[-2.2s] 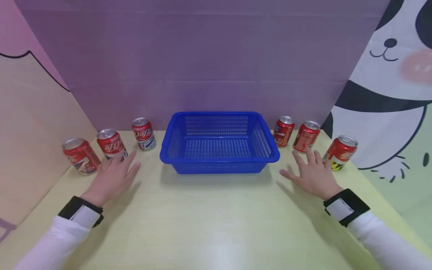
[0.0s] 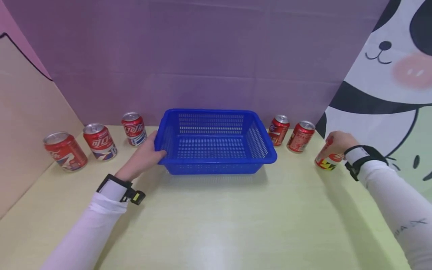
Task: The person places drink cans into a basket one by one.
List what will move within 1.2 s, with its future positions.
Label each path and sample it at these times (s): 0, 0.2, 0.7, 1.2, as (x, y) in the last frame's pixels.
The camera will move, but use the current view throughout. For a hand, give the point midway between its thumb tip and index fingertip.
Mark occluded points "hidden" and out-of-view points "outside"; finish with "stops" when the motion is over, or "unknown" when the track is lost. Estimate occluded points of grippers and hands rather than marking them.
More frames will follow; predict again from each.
red cola can with yellow graphic: (330, 154) (330, 153) (332, 152) (295, 122)
right hand: (322, 150) (322, 152) (324, 149) (289, 121)

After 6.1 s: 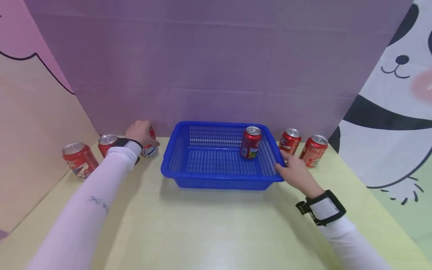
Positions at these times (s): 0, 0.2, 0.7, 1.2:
red cola can with blue and white graphic: (149, 143) (148, 140) (146, 130) (164, 114)
left hand: (156, 138) (155, 136) (154, 127) (173, 110)

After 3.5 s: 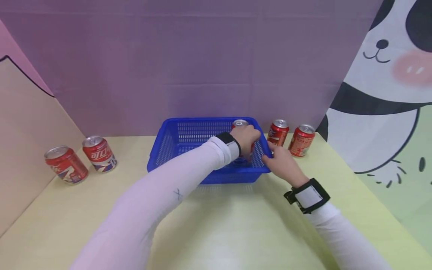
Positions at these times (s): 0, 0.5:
left hand: (253, 150) (246, 132)

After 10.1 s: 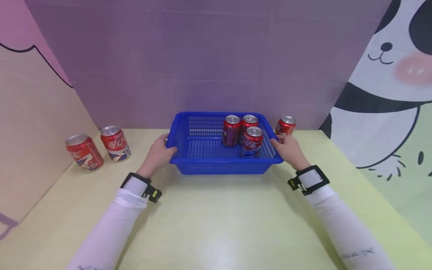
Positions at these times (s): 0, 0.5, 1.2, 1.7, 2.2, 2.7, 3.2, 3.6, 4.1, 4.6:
red cola can with blue and white graphic: (115, 144) (115, 144) (115, 144) (115, 144) (115, 144) (115, 144) (115, 144) (123, 151) (127, 141) (159, 111)
left hand: (173, 140) (173, 141) (166, 129) (137, 111) (137, 112) (134, 119) (130, 132) (126, 140) (130, 134) (156, 106)

